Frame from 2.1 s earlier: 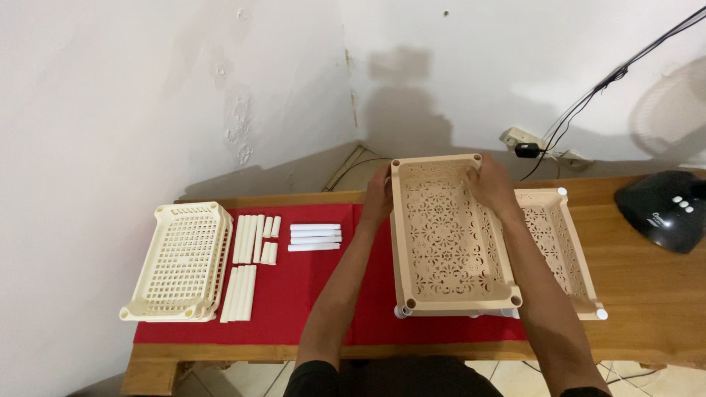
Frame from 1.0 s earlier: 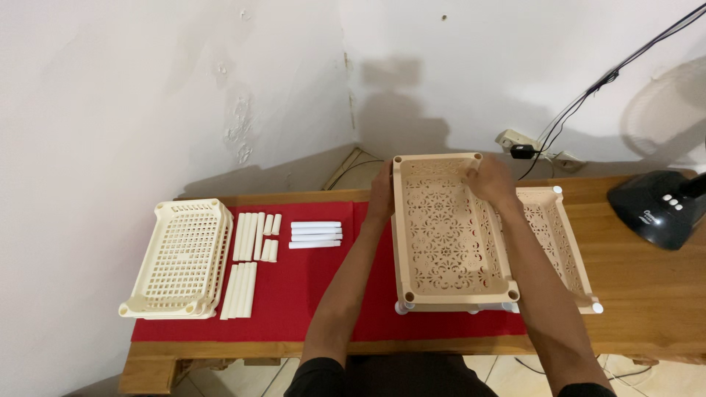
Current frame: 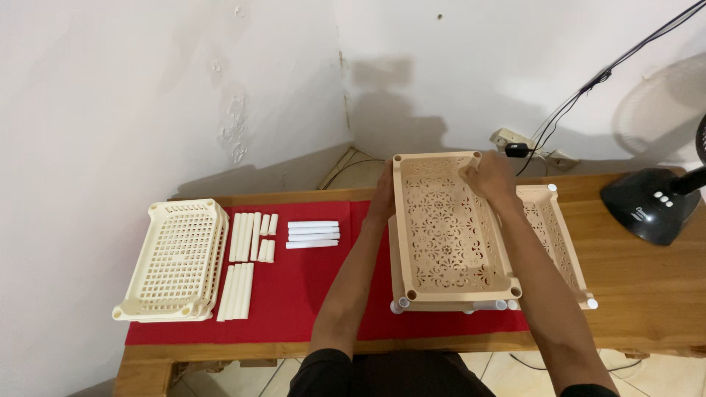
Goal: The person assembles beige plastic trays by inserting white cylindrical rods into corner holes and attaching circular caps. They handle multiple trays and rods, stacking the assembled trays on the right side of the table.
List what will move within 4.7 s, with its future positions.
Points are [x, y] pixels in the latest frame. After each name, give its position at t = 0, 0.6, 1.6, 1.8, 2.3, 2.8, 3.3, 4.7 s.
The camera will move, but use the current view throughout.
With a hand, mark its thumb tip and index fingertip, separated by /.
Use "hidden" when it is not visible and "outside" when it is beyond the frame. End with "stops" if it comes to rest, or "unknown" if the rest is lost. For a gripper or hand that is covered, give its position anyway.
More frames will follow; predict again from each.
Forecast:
beige floral-pattern tray: [451, 228] [452, 227] [469, 221] [511, 223] [550, 235] [534, 242] [536, 242] [548, 239]
left hand: [412, 181]/[404, 161] [412, 176]/[400, 153] [414, 207]/[413, 199] [452, 211]/[450, 202] [500, 220]/[494, 225] [499, 236]/[492, 236] [497, 231]/[491, 235] [512, 331]/[507, 302]
right hand: [467, 171]/[475, 182] [472, 169]/[477, 177] [514, 212]/[518, 197] [552, 211]/[556, 198] [594, 226]/[598, 214] [575, 236]/[575, 223] [577, 234]/[586, 223] [490, 312]/[499, 296]

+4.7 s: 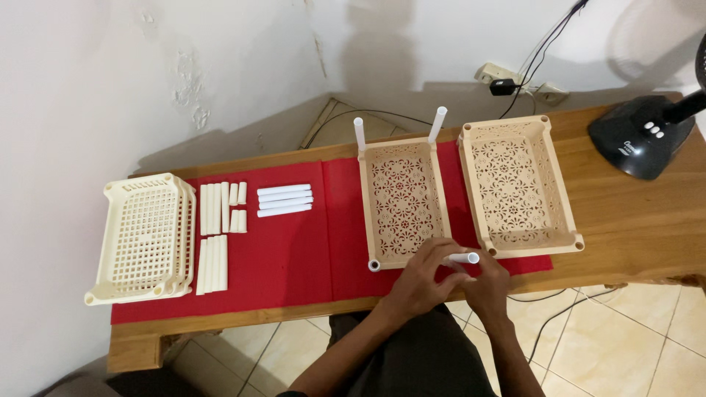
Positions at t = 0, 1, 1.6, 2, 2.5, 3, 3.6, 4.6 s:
white plastic rod: [461, 258] [468, 257] [379, 234] [292, 244] [291, 226] [291, 220] [284, 219] [284, 219]
white plastic rod: [374, 265] [374, 265] [374, 265] [374, 265] [374, 265] [374, 265] [375, 258] [386, 256]
left hand: [468, 283]/[463, 255] [468, 263]/[473, 243] [362, 249]/[353, 232] [260, 259]/[252, 245] [270, 232]/[265, 225] [276, 229]/[268, 219] [373, 271]/[381, 249] [384, 264]/[384, 248]
right hand: [455, 266]/[463, 250] [469, 264]/[469, 247] [392, 237]/[393, 224] [302, 255]/[303, 242] [292, 230]/[292, 222] [283, 231]/[282, 216] [388, 267]/[384, 246] [388, 261]/[381, 253]

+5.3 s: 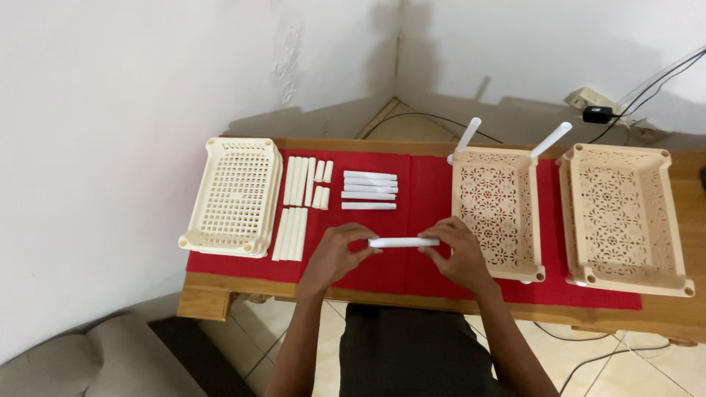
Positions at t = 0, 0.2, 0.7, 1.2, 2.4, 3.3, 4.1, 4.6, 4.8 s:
white plastic rod: [403, 241] [380, 238] [364, 217] stops
white plastic rod: [467, 136] [467, 136] [467, 136] [467, 136] [472, 132] [400, 184] [362, 227] stops
left hand: [379, 252]/[379, 237] [356, 247]/[353, 233] [343, 224]/[340, 215] [348, 218]/[344, 208] [473, 139]/[471, 138] [381, 190]/[376, 177] [340, 233]/[339, 225] [353, 232]/[348, 217] [374, 202]/[368, 191]
right hand: [420, 252]/[422, 238] [396, 247]/[398, 235] [379, 225]/[381, 217] [389, 218]/[392, 208] [461, 147]/[464, 153] [424, 193]/[428, 184] [379, 237]/[382, 229] [384, 231]/[386, 221] [423, 205]/[424, 196]

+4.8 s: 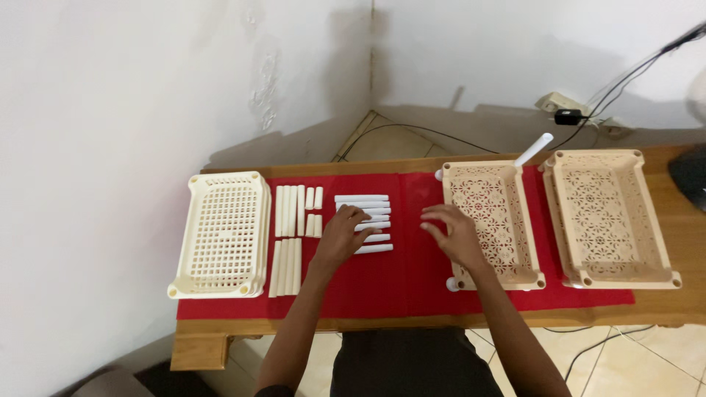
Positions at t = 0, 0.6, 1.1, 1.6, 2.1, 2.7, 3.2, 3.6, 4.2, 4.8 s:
white plastic rod: [534, 150] [527, 157] [523, 155] [528, 148] [523, 155] [502, 154] [396, 218] [365, 261] [365, 257] [347, 252]
left hand: [375, 230]/[368, 219] [527, 161]/[534, 132] [525, 155]/[529, 149] [536, 150]/[528, 141] [531, 150]/[530, 146] [513, 148]/[499, 150] [377, 226]/[372, 217] [342, 273]/[337, 264] [339, 268]/[334, 260] [403, 241]/[401, 238]
right hand: [423, 228]/[424, 219] [511, 174]/[522, 165] [513, 169]/[519, 165] [509, 165]/[517, 162] [508, 163]/[520, 166] [509, 166]/[518, 158] [418, 226]/[421, 217] [379, 268]/[381, 260] [372, 268]/[373, 255] [505, 224]/[506, 216]

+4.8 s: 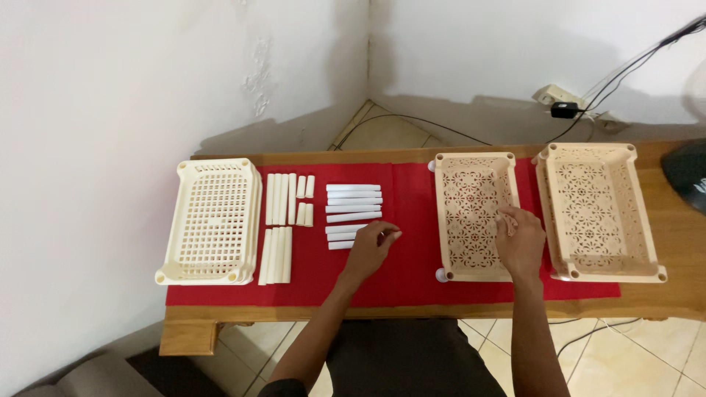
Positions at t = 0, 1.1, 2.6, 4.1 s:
beige floral-pattern tray: [478, 217] [510, 180] [460, 212] [460, 212]
white round foot cap: hidden [575, 153] [517, 266] [388, 258]
left hand: [399, 234]/[396, 231] [430, 184]/[437, 196] [515, 279]/[520, 253] [393, 270]/[390, 247]
right hand: [500, 218]/[503, 210] [558, 195]/[540, 196] [532, 256]/[524, 237] [392, 265]/[390, 246]

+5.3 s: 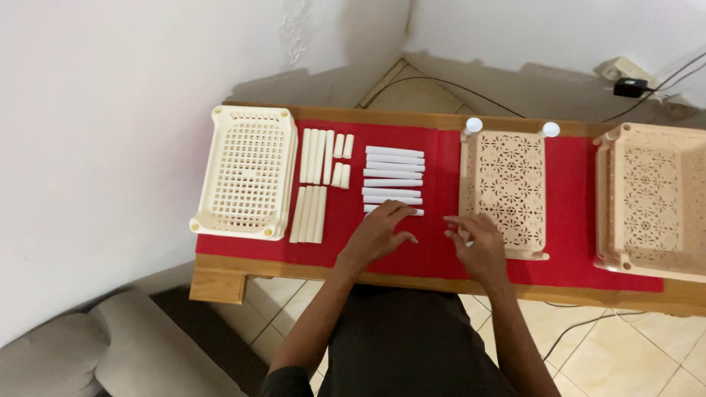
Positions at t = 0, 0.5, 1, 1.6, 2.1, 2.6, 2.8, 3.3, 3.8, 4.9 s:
white round foot cap: [468, 239] [476, 246] [474, 246] [475, 245] [474, 245] [475, 245] [467, 244] [396, 221] [388, 217] hidden
left hand: [417, 243]/[414, 211] [481, 259]/[484, 236] [476, 254]/[481, 238] [478, 254]/[481, 236] [474, 255]/[477, 238] [471, 255]/[472, 241] [465, 253]/[466, 241] [386, 237]/[385, 204] [378, 228]/[380, 208] [472, 150]/[477, 128]
right hand: [448, 232]/[447, 219] [478, 257]/[478, 231] [472, 257]/[475, 234] [476, 252]/[472, 234] [465, 255]/[474, 237] [475, 249]/[469, 231] [466, 248]/[464, 229] [398, 227]/[398, 209] [389, 224]/[388, 205] [484, 147]/[494, 126]

